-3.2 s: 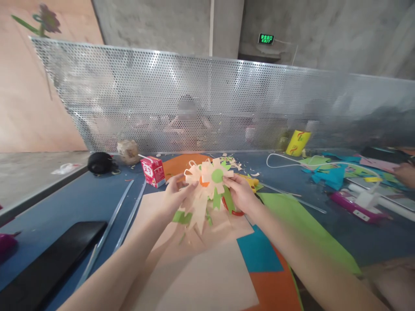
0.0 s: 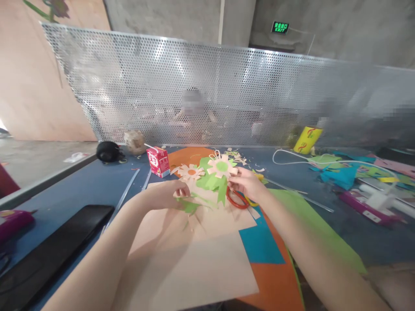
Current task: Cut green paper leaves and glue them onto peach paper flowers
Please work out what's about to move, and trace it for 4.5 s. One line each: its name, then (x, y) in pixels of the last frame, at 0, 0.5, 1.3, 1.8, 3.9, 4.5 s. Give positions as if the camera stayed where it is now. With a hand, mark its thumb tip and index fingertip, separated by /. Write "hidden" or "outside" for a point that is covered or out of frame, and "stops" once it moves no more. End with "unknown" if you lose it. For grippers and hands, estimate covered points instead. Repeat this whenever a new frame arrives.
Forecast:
peach paper flower with green center: (222, 167) (216, 173) (211, 177) (209, 177) (215, 186) (215, 186)
small green paper scrap: (188, 206) (179, 201) (178, 176) (181, 167) (177, 160) (169, 157)
red and yellow scissors: (237, 198) (237, 198) (237, 198) (237, 198) (237, 195) (242, 174)
left hand: (186, 206)/(188, 198) (188, 200)/(186, 198) (188, 172)/(188, 173) (184, 171)/(181, 174) (182, 171)/(182, 165) (178, 163)/(177, 164)
right hand: (228, 179)/(230, 174) (224, 186)/(226, 179) (219, 190)/(220, 181) (222, 184)/(218, 178) (237, 193)/(241, 187) (243, 173)/(252, 167)

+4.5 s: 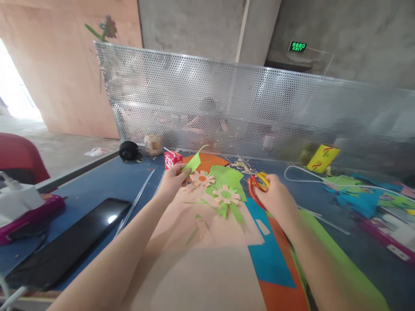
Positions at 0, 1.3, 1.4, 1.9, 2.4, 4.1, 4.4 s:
small green paper scrap: (193, 163) (207, 172) (207, 172) (208, 174) stops
red and yellow scissors: (256, 186) (235, 200) (235, 200) (235, 201) (235, 201) hidden (235, 202)
left hand: (194, 169)/(192, 169) (204, 178)/(202, 180) (204, 178)/(202, 180) (207, 181)/(206, 183) (207, 181)/(206, 183) (201, 177)/(203, 176) (202, 176)/(201, 171)
right hand: (254, 185)/(264, 180) (229, 202)/(237, 198) (229, 203)/(237, 198) stops

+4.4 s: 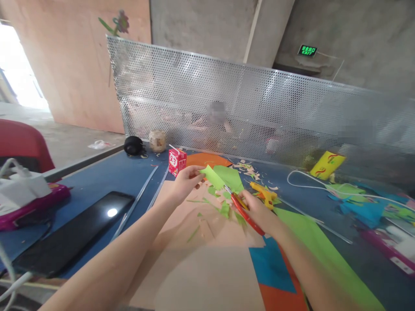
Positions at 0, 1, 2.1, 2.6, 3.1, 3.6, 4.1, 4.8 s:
peach paper flower with green center: (226, 196) (226, 196) (228, 178) (230, 181) stops
small green paper scrap: (211, 176) (201, 158) (195, 163) stops
red and yellow scissors: (239, 203) (255, 185) (258, 184) (258, 185) (261, 189) (269, 182) (256, 185) (260, 186)
long green paper piece: (230, 183) (230, 183) (230, 183) (230, 183) (237, 190) (240, 186) (236, 195) (233, 187)
left hand: (206, 175)/(205, 170) (214, 165)/(209, 162) (217, 172)/(222, 169) (229, 202)/(230, 195) (229, 193)/(234, 189) (247, 209)/(244, 192) (236, 206)/(227, 207) (231, 200)/(225, 197)
right hand: (232, 204)/(239, 206) (249, 180)/(255, 186) (253, 178)/(257, 186) (252, 178)/(257, 186) (253, 176)/(256, 185) (251, 181)/(261, 179) (239, 190)/(251, 182) (242, 187)/(253, 184)

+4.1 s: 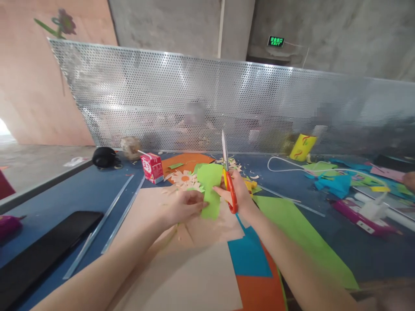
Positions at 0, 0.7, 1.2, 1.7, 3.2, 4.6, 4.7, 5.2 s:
red and yellow scissors: (228, 179) (232, 179) (218, 192) (218, 192) (225, 186) (214, 203) stops
long green paper piece: (211, 192) (200, 184) (181, 170) (157, 167) (182, 168) (129, 163) (135, 164) (143, 166)
left hand: (210, 204)/(203, 206) (205, 198)/(200, 196) (198, 187)/(190, 192) (186, 178)/(177, 184) (196, 184)/(189, 188) (166, 169)/(163, 177) (171, 170)/(167, 179) (178, 173)/(172, 181)
right hand: (212, 187)/(224, 176) (214, 183)/(226, 178) (207, 196)/(215, 188) (206, 196)/(215, 190) (208, 196)/(219, 186) (204, 210)/(213, 200) stops

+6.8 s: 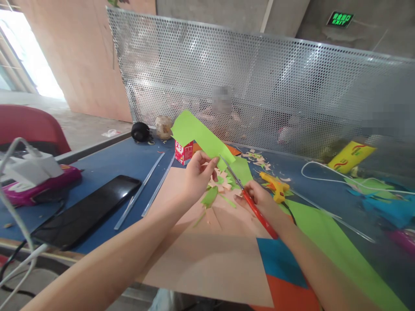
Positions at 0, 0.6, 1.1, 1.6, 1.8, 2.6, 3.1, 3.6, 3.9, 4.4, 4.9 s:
long green paper piece: (202, 136) (202, 135) (204, 137) (203, 135) (204, 136) (206, 139) (209, 141) (209, 143) (210, 143) (214, 149) (218, 152)
left hand: (219, 159)/(212, 165) (218, 159)/(211, 165) (219, 159)/(212, 165) (218, 158)/(212, 165) (218, 157)/(213, 166) (220, 159)/(216, 168) (223, 161)/(217, 170) (223, 161)/(217, 170) (225, 163)/(218, 172) (226, 165)/(219, 173) (228, 166)/(221, 174)

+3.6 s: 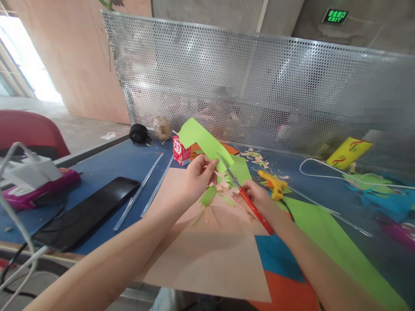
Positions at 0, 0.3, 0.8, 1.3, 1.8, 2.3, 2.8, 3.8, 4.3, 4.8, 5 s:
long green paper piece: (205, 143) (206, 143) (210, 148) (214, 151) (210, 151) (207, 147) (207, 147) (210, 150) stops

